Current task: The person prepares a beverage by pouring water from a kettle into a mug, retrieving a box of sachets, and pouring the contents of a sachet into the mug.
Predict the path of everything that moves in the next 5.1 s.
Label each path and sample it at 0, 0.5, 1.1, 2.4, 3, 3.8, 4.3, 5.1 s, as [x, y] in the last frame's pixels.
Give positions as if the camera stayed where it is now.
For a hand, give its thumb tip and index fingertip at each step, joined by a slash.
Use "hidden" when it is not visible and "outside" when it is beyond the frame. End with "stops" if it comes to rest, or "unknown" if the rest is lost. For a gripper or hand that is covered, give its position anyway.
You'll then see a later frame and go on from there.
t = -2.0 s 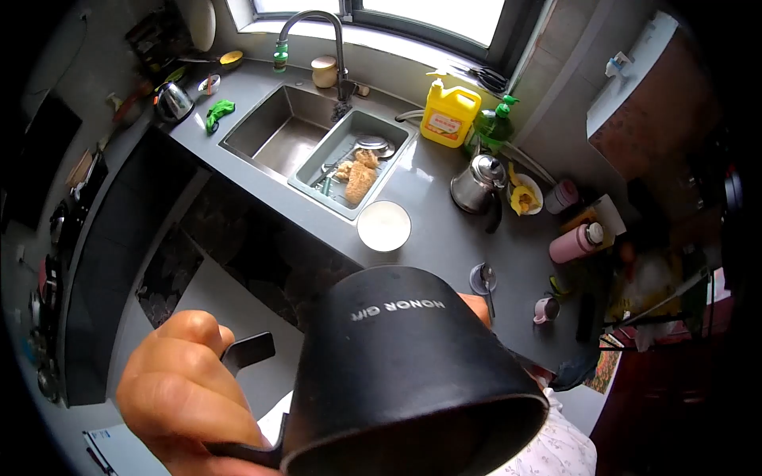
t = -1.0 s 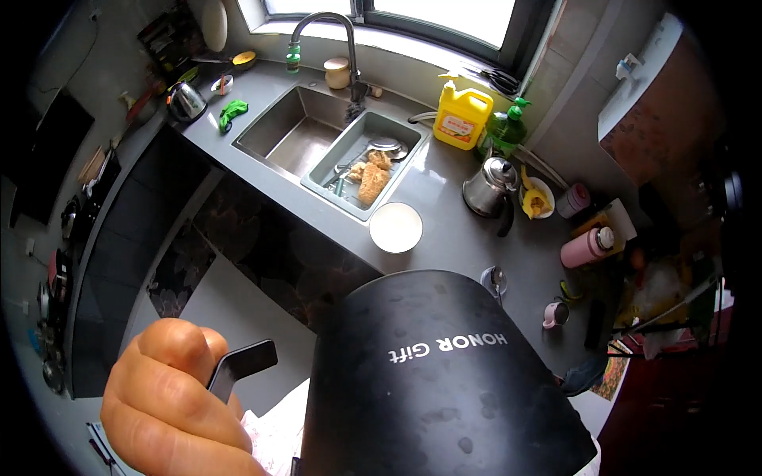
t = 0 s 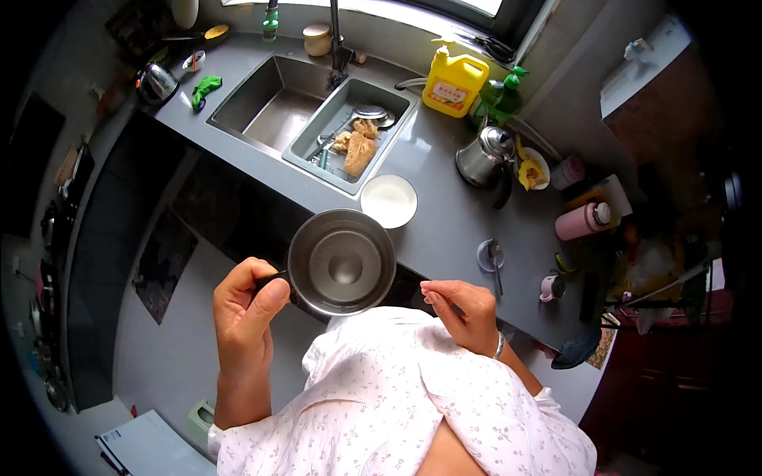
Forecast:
black metal mug: [342, 263] [312, 243] [308, 251] [283, 251] [398, 238] [470, 293] [480, 300] [410, 284]
left hand: [283, 282]/[280, 287] [262, 264]/[263, 272] [255, 275]/[254, 279] [248, 273]/[249, 281] [357, 266]/[355, 276] [445, 319]/[443, 324] [456, 327]/[454, 331] [385, 311]/[386, 316]
right hand: [430, 295]/[429, 285] [408, 291]/[406, 280] unknown

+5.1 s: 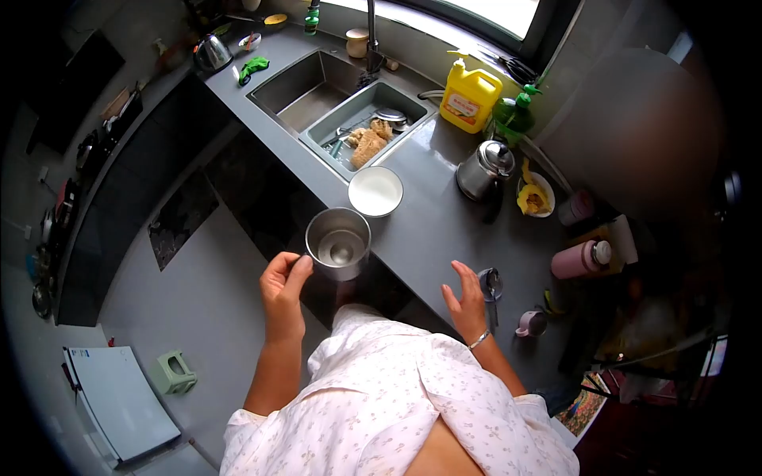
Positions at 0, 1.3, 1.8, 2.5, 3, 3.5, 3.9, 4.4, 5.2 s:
black metal mug: [338, 243] [271, 80] [263, 55] [255, 43] [248, 44] [242, 39] [256, 84] [233, 45] [228, 42]
left hand: [307, 259]/[308, 265] [245, 93]/[238, 97] [217, 60]/[219, 64] [171, 54]/[191, 51] [149, 64]/[177, 51] [140, 62]/[167, 48] [188, 55]/[176, 55] [159, 51]/[168, 50] [147, 51]/[168, 50]
right hand: [447, 288]/[457, 265] [398, 218]/[405, 206] [404, 222]/[410, 213] [397, 228]/[405, 220] [386, 256]/[395, 258] [386, 257]/[393, 260] [378, 262]/[389, 263] stops

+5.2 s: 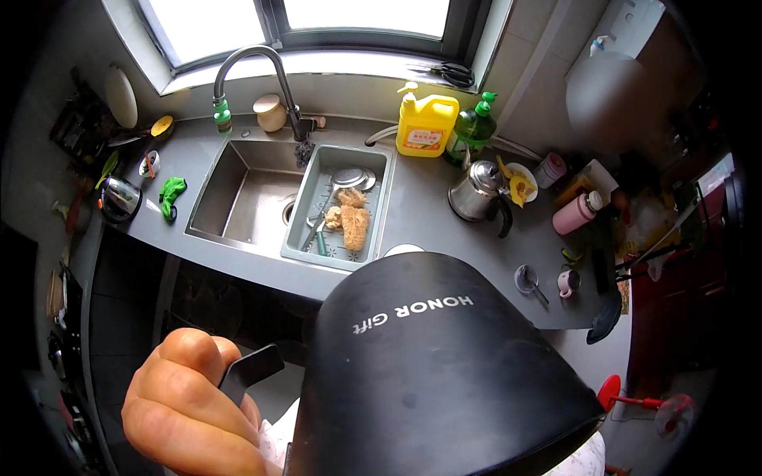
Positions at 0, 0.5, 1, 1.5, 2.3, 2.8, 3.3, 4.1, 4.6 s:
black metal mug: [435, 369] [492, 372] [608, 361] [651, 352] [657, 347] [579, 338] [544, 315] [485, 289] [465, 278]
left hand: outside/[232, 426] outside/[299, 469] outside/[551, 470] [645, 447]/[635, 429] [658, 417]/[646, 405] [585, 360]/[567, 364] [545, 333]/[540, 338] [482, 310]/[482, 313] [462, 301]/[463, 300]
right hand: [443, 325]/[450, 322] [446, 324]/[453, 324] [477, 329]/[483, 328] [499, 331]/[503, 330] [579, 262]/[597, 234] [642, 324]/[602, 300] [562, 349]/[567, 287] [535, 311]/[546, 283] [529, 317]/[536, 295]

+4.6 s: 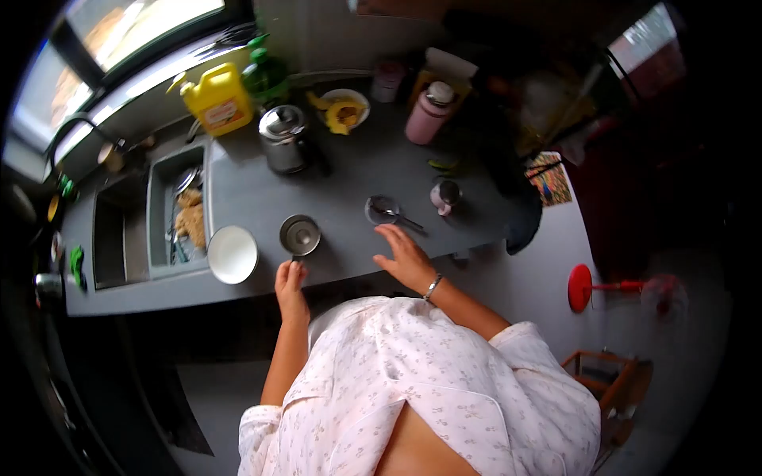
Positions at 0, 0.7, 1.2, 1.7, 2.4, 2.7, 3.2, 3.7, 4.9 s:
yellow cardboard box: [444, 77] [444, 77] [444, 77] [450, 83] [522, 117] [529, 166] [492, 214] [502, 223] [518, 223]
left hand: [294, 264]/[297, 262] [297, 278]/[289, 276] [350, 285]/[346, 284] [373, 283]/[371, 281] [422, 247]/[414, 241] [480, 224]/[448, 174] [458, 223]/[440, 196] [469, 242]/[468, 205] [491, 244]/[490, 210]
right hand: [378, 258]/[380, 230] [460, 149]/[462, 135] [462, 83]/[460, 68] [459, 84]/[460, 84] [545, 128]/[545, 126] [562, 184]/[559, 173] [548, 216]/[546, 208] [523, 228]/[502, 218] [494, 206]/[482, 217]

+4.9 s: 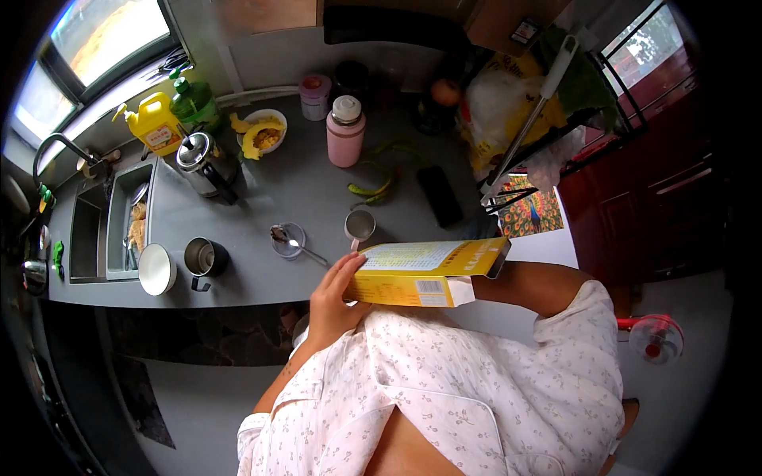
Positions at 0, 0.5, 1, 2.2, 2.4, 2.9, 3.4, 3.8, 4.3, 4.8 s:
yellow cardboard box: [419, 273] [404, 263] [379, 254] [366, 246] [376, 239] [455, 174] [459, 132] [417, 104] [407, 102] [410, 101]
yellow sachet: hidden hidden hidden [477, 231] [472, 226] [521, 188] [502, 140] [453, 110] [445, 119] [448, 119]
left hand: [370, 297]/[363, 257] [370, 293]/[357, 256] [343, 282]/[328, 251] [341, 290]/[332, 274] [360, 298]/[353, 278] [366, 297]/[360, 267] [359, 299]/[360, 282] [346, 299]/[346, 287] [338, 294]/[337, 280] [340, 289]/[338, 276]
right hand: [382, 249]/[356, 265] [390, 268]/[369, 269] [426, 281]/[418, 265] [451, 280]/[445, 193] [449, 265]/[450, 201] [496, 191]/[504, 160] [477, 143]/[487, 130] [437, 117]/[445, 112] [429, 123]/[439, 106] [432, 124]/[442, 103]

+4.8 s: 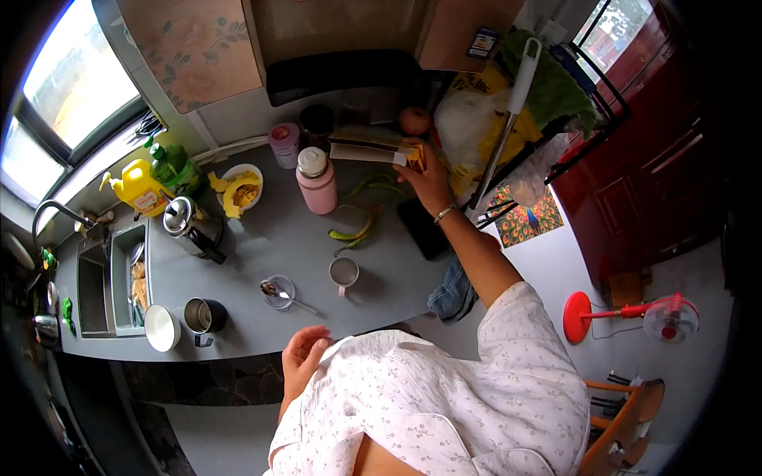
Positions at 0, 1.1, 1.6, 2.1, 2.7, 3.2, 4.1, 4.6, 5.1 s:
yellow cardboard box: [369, 146] [355, 136] [354, 130] stops
yellow sachet: [413, 157] [395, 123] [375, 211] [268, 335] [210, 363] [191, 368] [149, 379] [164, 379] [185, 368]
yellow sachet: hidden hidden hidden hidden [217, 358] [205, 345] [173, 381] [180, 385] [215, 337]
left hand: [325, 342]/[323, 329] [317, 338]/[315, 326] [315, 333]/[315, 323] [283, 352]/[284, 339] [218, 370]/[221, 357] [197, 373]/[203, 365] [156, 380]/[158, 378] [172, 382]/[172, 380] [185, 370]/[192, 365]
right hand: [397, 165]/[405, 141] [380, 133]/[392, 119] [361, 205]/[361, 219] [257, 335]/[255, 337] [213, 345]/[211, 338] [211, 334]/[211, 329] [187, 388]/[188, 379] [173, 379]/[174, 376] [218, 333]/[222, 333]

